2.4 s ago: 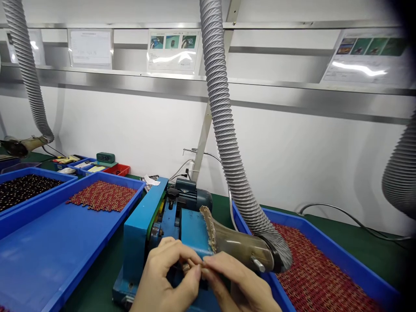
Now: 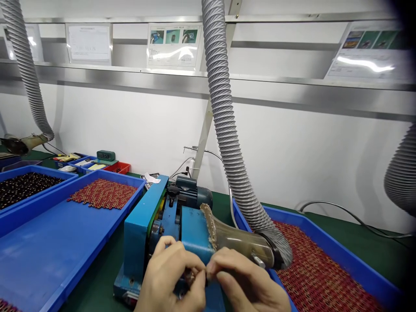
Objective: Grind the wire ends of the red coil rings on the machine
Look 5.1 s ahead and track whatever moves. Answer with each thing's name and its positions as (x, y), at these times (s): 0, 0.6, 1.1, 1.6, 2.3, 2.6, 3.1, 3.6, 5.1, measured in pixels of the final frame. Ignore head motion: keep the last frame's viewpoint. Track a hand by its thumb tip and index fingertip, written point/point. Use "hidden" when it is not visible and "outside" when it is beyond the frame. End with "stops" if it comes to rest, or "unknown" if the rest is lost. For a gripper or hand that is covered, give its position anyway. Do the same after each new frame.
small copper-wound coil ring: (189, 276) (191, 276) (192, 277) (198, 273) (207, 268) (192, 260) (200, 248) (200, 253) (200, 257)
left hand: (189, 259)/(199, 280) (188, 261)/(198, 281) (190, 261)/(201, 280) (191, 262)/(204, 284) (205, 257)/(204, 267) (193, 241)/(194, 252) (179, 244)/(181, 242) (190, 262)/(203, 254) (199, 260)/(197, 258)

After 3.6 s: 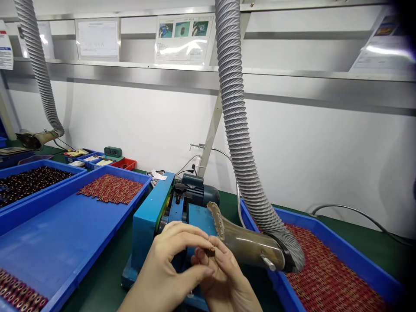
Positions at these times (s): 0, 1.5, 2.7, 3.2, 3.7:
left hand: (199, 259)/(214, 253) (209, 258)/(207, 256) (197, 261)/(219, 251) (198, 265)/(219, 258) (203, 257)/(208, 263)

